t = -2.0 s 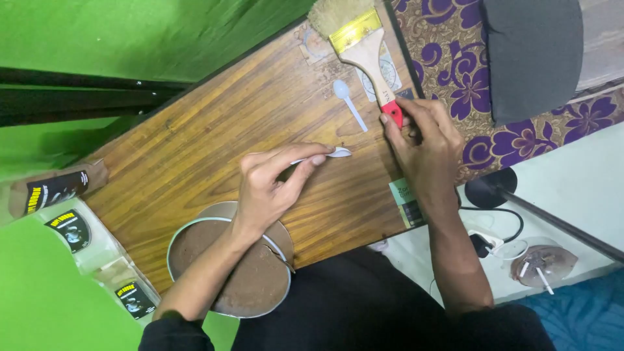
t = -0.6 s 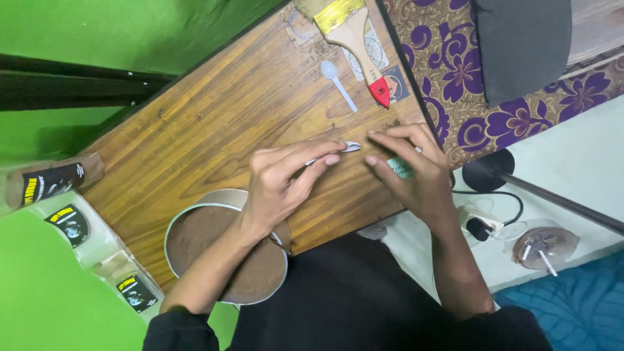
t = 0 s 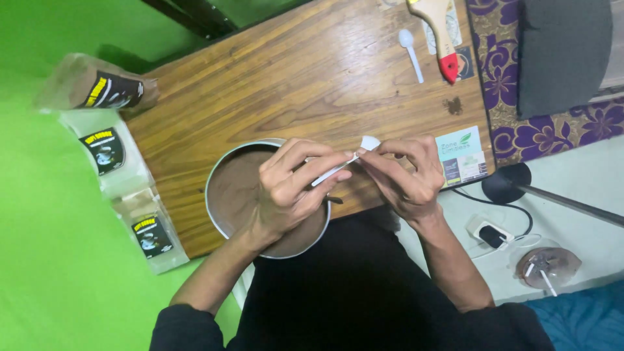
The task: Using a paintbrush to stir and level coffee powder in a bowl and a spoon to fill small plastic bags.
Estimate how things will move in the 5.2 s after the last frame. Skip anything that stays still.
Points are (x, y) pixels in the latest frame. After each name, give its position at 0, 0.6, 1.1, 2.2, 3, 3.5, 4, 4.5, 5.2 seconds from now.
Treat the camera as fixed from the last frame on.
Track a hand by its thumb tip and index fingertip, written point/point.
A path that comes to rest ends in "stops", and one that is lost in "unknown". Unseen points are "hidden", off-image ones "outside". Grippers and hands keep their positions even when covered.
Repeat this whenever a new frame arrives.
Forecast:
large white plastic spoon: (349, 160) (222, 220) (211, 224) (180, 248) (190, 240) (229, 212) (270, 188) (388, 132) (405, 38)
left hand: (347, 169)/(348, 158) (225, 244)/(227, 236) (223, 246)/(219, 240) (180, 276)/(210, 255) (207, 249)/(201, 247) (231, 237)/(217, 236) (251, 221)/(251, 238) (332, 178)/(322, 190) (377, 106)/(376, 74)
right hand: (364, 152)/(358, 153) (305, 189)/(319, 176) (275, 221)/(278, 212) (282, 230)/(304, 195) (258, 217)/(264, 226) (257, 207)/(255, 209) (287, 203)/(285, 194) (381, 157)/(377, 152) (409, 62)/(406, 59)

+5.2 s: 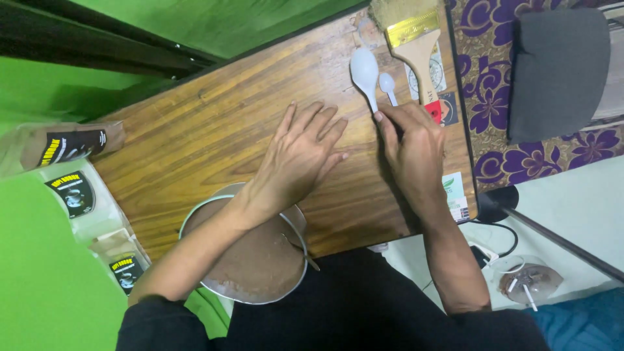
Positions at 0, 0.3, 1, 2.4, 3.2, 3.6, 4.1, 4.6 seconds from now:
wooden paintbrush with red handle tip: (416, 51) (416, 51) (416, 51) (416, 51) (417, 44) (317, 147) (221, 203) (195, 208)
large white plastic spoon: (371, 93) (370, 79) (380, 79) stops
left hand: (346, 155)/(345, 121) (348, 154)/(365, 108) (362, 151)/(380, 100) (355, 144)/(371, 95) (382, 138)/(380, 121) (333, 177)/(358, 158) (163, 269)/(165, 257) (101, 325)/(95, 273)
right hand: (377, 114)/(375, 109) (377, 101)/(378, 95) (398, 101)/(400, 96) (390, 122)/(393, 113) (442, 104)/(463, 87) (377, 189)/(386, 168) (221, 247)/(207, 224) (167, 232)/(193, 224)

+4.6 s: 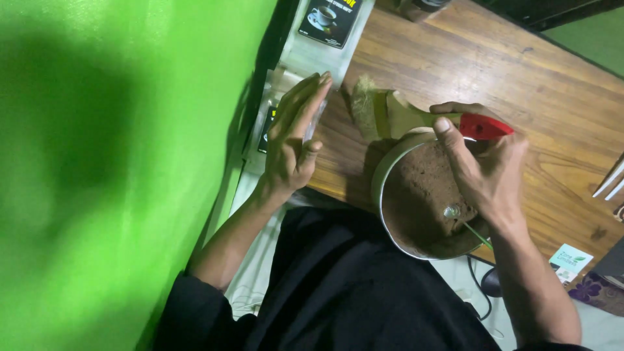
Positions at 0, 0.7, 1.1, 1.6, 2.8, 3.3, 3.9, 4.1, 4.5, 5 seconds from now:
wooden paintbrush with red handle tip: (414, 117) (428, 120) (416, 124) (392, 142) (372, 170) (370, 192) (376, 171) (364, 178) (359, 184) (386, 142)
left hand: (314, 143)/(331, 84) (318, 151)/(310, 92) (328, 138)/(300, 94) (324, 141)/(310, 100) (312, 119)/(295, 82) (314, 119)/(285, 89) (317, 141)/(279, 102) (318, 164)/(293, 118) (322, 151)/(294, 107) (320, 129)/(316, 98)
right hand: (440, 125)/(448, 138) (449, 127)/(463, 121) (441, 132)/(452, 135) (413, 142)/(424, 141) (385, 184)/(408, 176) (386, 202)/(399, 189) (399, 184)/(406, 180) (382, 179)/(389, 168) (377, 186)/(379, 175) (400, 141)/(416, 144)

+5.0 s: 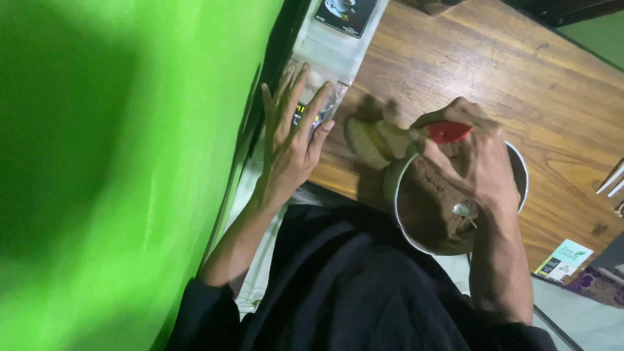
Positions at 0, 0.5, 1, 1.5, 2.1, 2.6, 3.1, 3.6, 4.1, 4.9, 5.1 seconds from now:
wooden paintbrush with red handle tip: (400, 138) (437, 107) (464, 57) (488, 48) (460, 61) (505, 67) (514, 94) (492, 98) (499, 104) (565, 77) (546, 118)
left hand: (332, 120)/(330, 87) (337, 101)/(363, 62) (358, 59)/(384, 30) (386, 37)/(408, 11) (405, 34)/(424, 11) (431, 43)/(449, 18) (435, 47)/(456, 19) (432, 54)/(461, 24) (441, 57)/(472, 26) (488, 95)/(532, 46) (494, 94)/(530, 51)
right hand: (415, 139)/(429, 142) (450, 113)/(464, 119) (489, 60)/(500, 72) (511, 52)/(523, 61) (469, 78)/(545, 80) (530, 70)/(535, 76) (543, 98)/(550, 112) (524, 101)/(525, 114) (520, 115)/(529, 137) (584, 92)/(578, 96) (575, 128)/(561, 152)

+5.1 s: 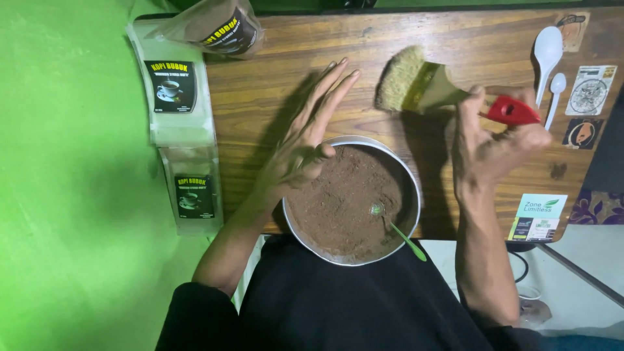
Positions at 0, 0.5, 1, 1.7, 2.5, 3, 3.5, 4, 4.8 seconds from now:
wooden paintbrush with red handle tip: (445, 92) (448, 121) (455, 122) (449, 114) (468, 106) (497, 129) (531, 157) (467, 143) (453, 151)
left hand: (324, 151)/(353, 77) (350, 156)/(370, 79) (398, 141)/(404, 71) (402, 125)/(401, 66) (423, 124)/(413, 65) (453, 139)/(443, 84) (472, 144)/(457, 93) (450, 153)/(450, 93) (369, 195)/(377, 106)
right hand: (478, 87)/(479, 116) (487, 118)/(507, 137) (483, 124)/(492, 132) (437, 108)/(453, 95) (451, 92)/(474, 86) (486, 116)/(504, 114) (523, 148)/(539, 148) (455, 131)/(473, 126) (445, 141)/(457, 133)

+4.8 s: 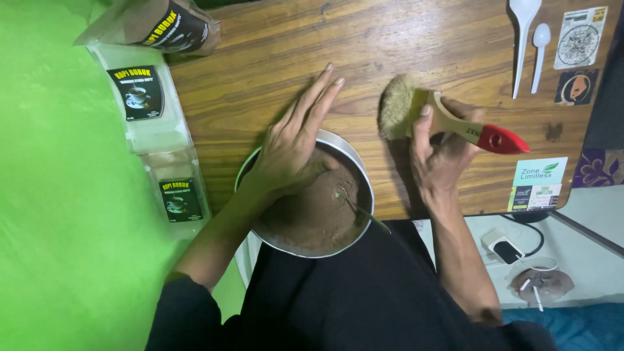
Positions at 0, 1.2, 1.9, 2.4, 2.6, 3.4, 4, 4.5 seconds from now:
wooden paintbrush with red handle tip: (441, 117) (465, 129) (509, 138) (511, 141) (528, 147) (526, 152) (549, 145) (549, 141)
left hand: (337, 174)/(340, 81) (446, 160)/(451, 83) (470, 150)/(471, 77) (489, 157)/(494, 86) (491, 154)/(496, 88) (517, 147)/(518, 87) (521, 145)/(523, 87) (518, 140)/(517, 87)
right hand: (430, 108)/(443, 97) (450, 119)/(474, 113) (496, 125)/(516, 124) (498, 131)/(515, 129) (520, 134)/(538, 134) (513, 141)/(526, 138) (542, 131)/(552, 133) (543, 126)/(549, 126)

